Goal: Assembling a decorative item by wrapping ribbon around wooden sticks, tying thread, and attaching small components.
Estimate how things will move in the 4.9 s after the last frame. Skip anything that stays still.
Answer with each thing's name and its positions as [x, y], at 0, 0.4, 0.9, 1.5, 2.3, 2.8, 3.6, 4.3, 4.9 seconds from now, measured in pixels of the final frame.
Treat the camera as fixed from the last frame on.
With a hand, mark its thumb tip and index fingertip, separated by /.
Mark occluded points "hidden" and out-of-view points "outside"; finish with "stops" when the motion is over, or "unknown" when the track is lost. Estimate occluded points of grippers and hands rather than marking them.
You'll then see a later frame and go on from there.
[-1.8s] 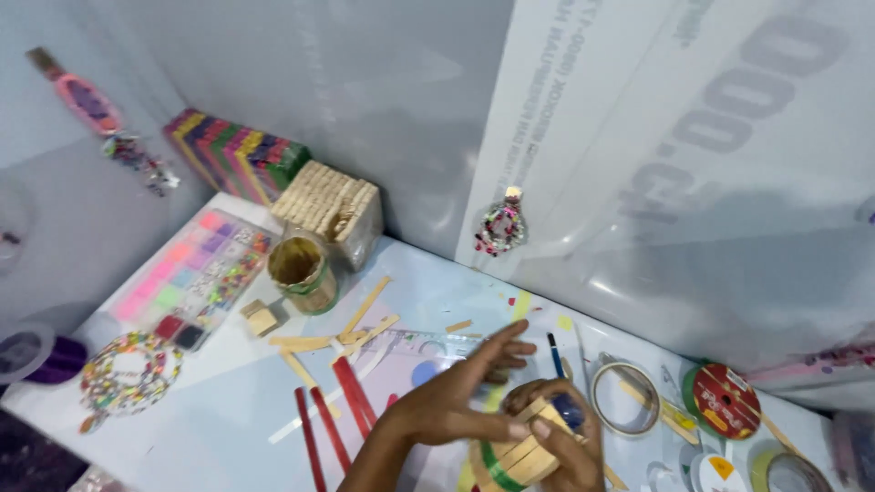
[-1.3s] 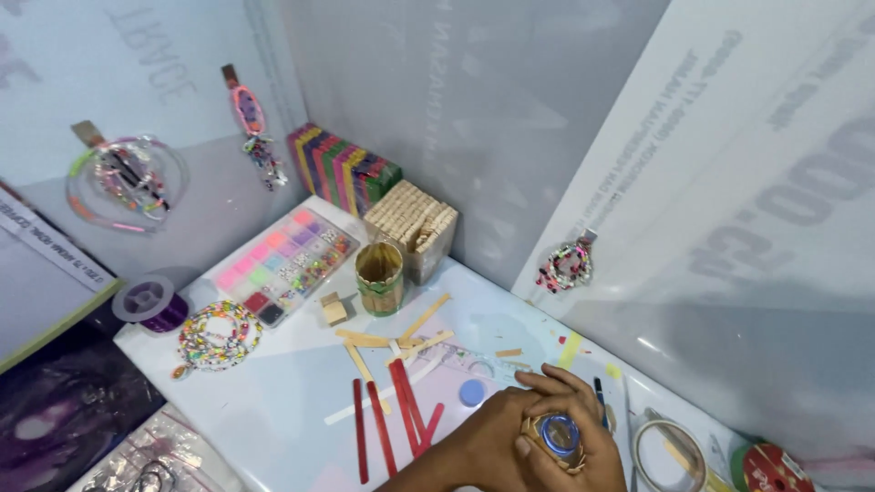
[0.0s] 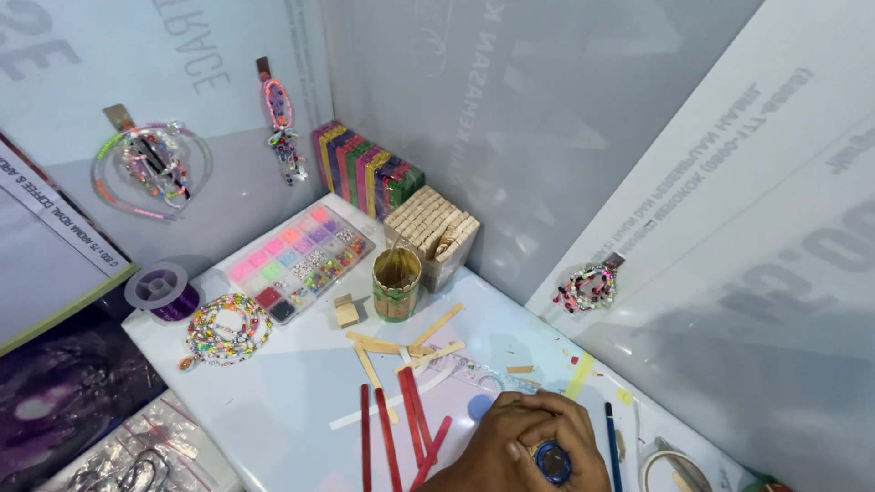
bottle covered in wooden sticks with green ribbon: [547, 462] [529, 444] [533, 442] [534, 447] [531, 439] [533, 438] [542, 434] [527, 433] [517, 438]
left hand: [549, 440]/[547, 457] [562, 463]/[556, 431] [577, 462]/[559, 427] [577, 467]/[556, 431] [555, 438]/[549, 413] [550, 440]/[550, 413] [555, 452]/[563, 418] [557, 444]/[557, 417] [552, 426]/[525, 421]
right hand: [511, 444]/[520, 444] [517, 469]/[538, 390] [542, 469]/[548, 415] [539, 470]/[546, 424] [519, 456]/[528, 407] [525, 447]/[528, 410] [532, 448]/[530, 411] [505, 468]/[522, 391] [495, 481]/[506, 438]

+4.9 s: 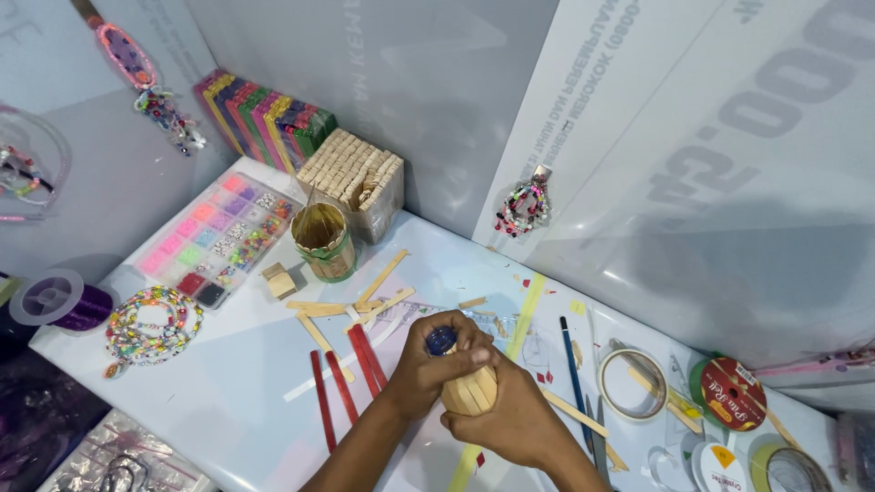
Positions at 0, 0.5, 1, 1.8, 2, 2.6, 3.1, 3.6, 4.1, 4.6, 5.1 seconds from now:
bottle covered in wooden sticks with green ribbon: [461, 372] [452, 362] [459, 361] [445, 397] [447, 402] [475, 400] [475, 395] [471, 382] [448, 352] [412, 334] [457, 375]
piece of white thread: hidden hidden hidden hidden hidden hidden hidden hidden hidden [563, 339] [535, 348]
left hand: [489, 355]/[464, 354] [442, 306]/[425, 316] [447, 312]/[435, 307] [425, 344]/[425, 330] [434, 354]/[435, 337] [516, 413]/[499, 380] [519, 405]/[495, 382] [517, 386]/[498, 360] [436, 316]/[419, 302] [389, 283]/[375, 277] [459, 324]/[447, 309]
right hand: [446, 416]/[456, 372] [451, 414]/[462, 337] [447, 412]/[458, 341] [494, 410]/[487, 338] [488, 421]/[482, 348] [459, 446]/[459, 388] [467, 437]/[458, 368] [462, 421]/[457, 350] [528, 366]/[528, 329] [566, 341]/[562, 345] [539, 352]/[535, 351]

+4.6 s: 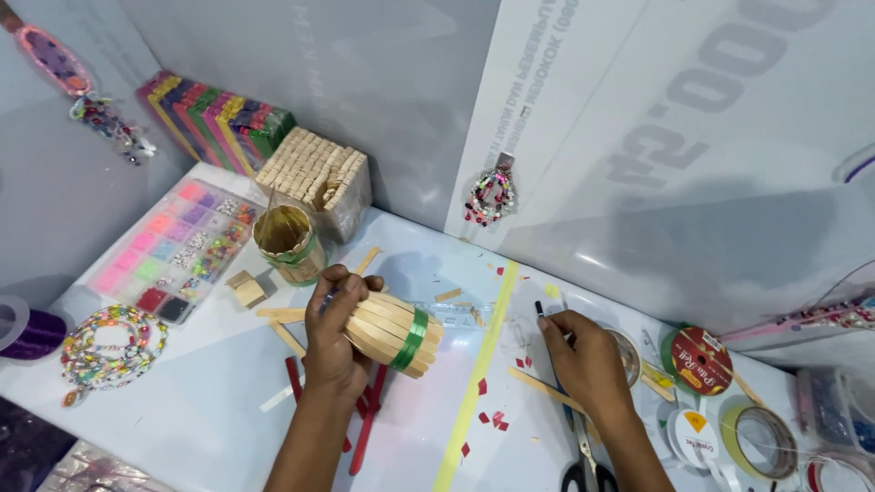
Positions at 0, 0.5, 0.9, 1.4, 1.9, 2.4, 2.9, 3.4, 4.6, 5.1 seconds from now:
bottle covered in wooden sticks with green ribbon: [387, 332] [434, 369] [457, 403] [457, 422] [453, 418] [455, 415] [465, 373] [471, 392] stops
piece of white thread: [539, 324] [511, 335] [511, 340] [506, 367] [499, 347] [501, 340] [520, 322] [505, 357] [496, 416] [479, 395]
left hand: [359, 283]/[345, 277] [433, 318]/[421, 304] [495, 356]/[495, 323] [498, 373]/[493, 369] [489, 367]/[483, 360] [494, 357]/[484, 351] [511, 374]/[499, 320] [512, 438]/[474, 317] [483, 420]/[484, 433] [456, 406]/[452, 402]
right hand: [542, 325]/[538, 330] [515, 339]/[512, 338] [516, 345]/[511, 347] [521, 341]/[519, 351] [527, 333]/[520, 344] [526, 334]/[521, 338] [538, 331]/[536, 328] [518, 371]/[511, 361] [514, 410]/[512, 419] [508, 397]/[504, 398]

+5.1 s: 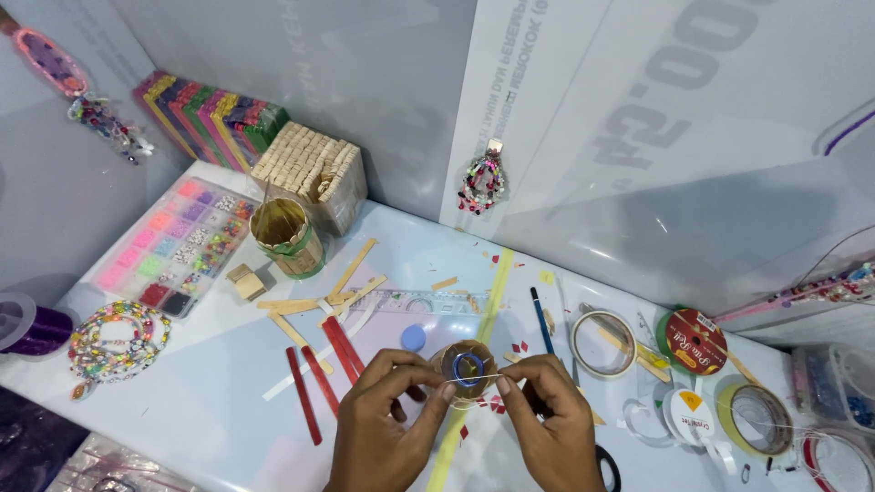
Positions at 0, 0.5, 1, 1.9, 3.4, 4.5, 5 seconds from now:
bottle covered in wooden sticks with green ribbon: [465, 373] [465, 373] [465, 373] [465, 373] [464, 398] [450, 415] [450, 415]
piece of white thread: [474, 379] [471, 367] [473, 365] [465, 347] [472, 358] [474, 426] [465, 412]
left hand: [451, 389]/[448, 386] [441, 375]/[442, 374] [442, 374]/[444, 371] [438, 357]/[439, 361] [448, 363]/[447, 354] [434, 422]/[434, 420] outside/[436, 480]
right hand: [503, 381]/[499, 382] [507, 371]/[501, 364] [510, 369]/[505, 362] [492, 355]/[490, 352] [497, 371]/[497, 364] [523, 427]/[518, 417] [484, 489]/[491, 484]

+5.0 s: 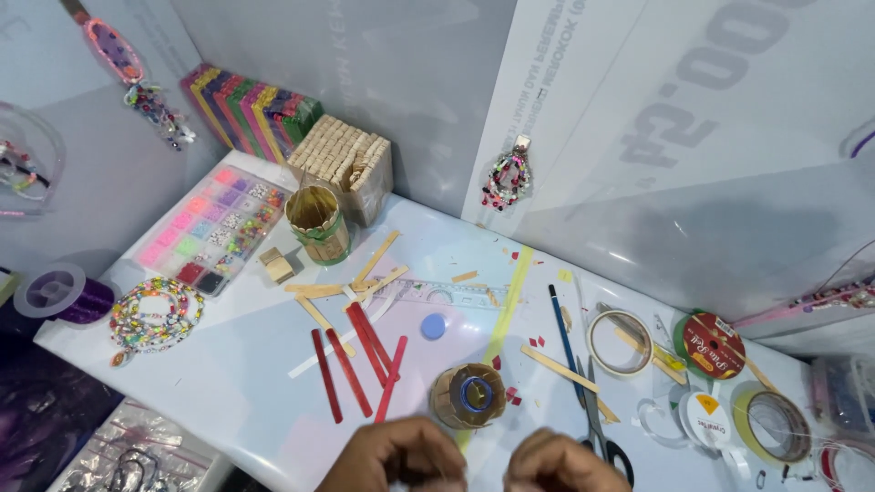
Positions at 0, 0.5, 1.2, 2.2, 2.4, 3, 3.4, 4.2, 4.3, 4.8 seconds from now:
bottle covered in wooden sticks with green ribbon: [468, 396] [468, 396] [468, 396] [474, 345] [480, 342] [481, 341] [479, 340] [463, 340] stops
piece of white thread: [486, 395] [478, 385] [472, 369] [466, 371] [480, 376] [483, 370] [483, 372] [471, 379] [468, 381] [465, 384]
left hand: [464, 471]/[457, 457] [446, 385]/[447, 372] [443, 370]/[444, 357] [502, 367]/[485, 314] [499, 354]/[486, 311] [495, 341]/[466, 304] [495, 346]/[465, 304] [499, 334]/[463, 311] [497, 334]/[459, 309] [491, 334]/[458, 306]
right hand: [503, 469]/[511, 464] [512, 392]/[514, 384] [503, 375]/[502, 369] [522, 390]/[515, 386] [472, 395]/[488, 387] [483, 378]/[484, 385] [487, 383]/[488, 388] [480, 410]/[493, 416] [475, 407]/[485, 406] [478, 411]/[471, 409]

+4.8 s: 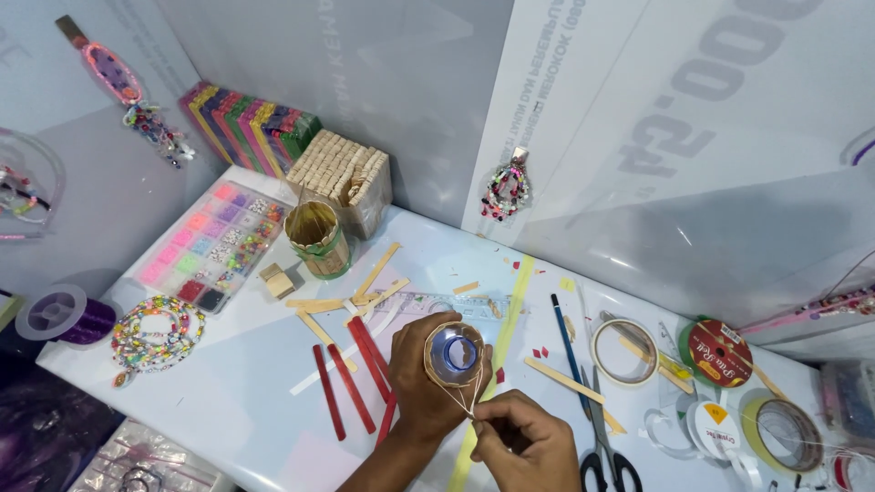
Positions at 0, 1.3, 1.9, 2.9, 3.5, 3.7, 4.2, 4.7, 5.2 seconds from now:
bottle covered in wooden sticks with green ribbon: [454, 355] [451, 342] [444, 339] [442, 342] [454, 351] [457, 356] [474, 375] [483, 403] [490, 413]
piece of white thread: [463, 398] [478, 364] [467, 379] [478, 354] [484, 350] [487, 351] [502, 369] [500, 357] [528, 373]
left hand: [489, 346]/[455, 318] [476, 346]/[444, 312] [477, 342]/[448, 315] [478, 353]/[451, 320] [491, 365]/[467, 335] [496, 373]/[474, 341] [504, 412]/[498, 368] [503, 435]/[505, 395] [514, 426]/[516, 392]
right hand: [478, 424]/[471, 423] [515, 375]/[509, 384] [475, 425]/[465, 431] [543, 367]/[530, 369] [552, 339]/[540, 343] [549, 334]/[536, 338] [524, 325]/[517, 329] [513, 333]/[504, 326] [545, 339]/[534, 340]

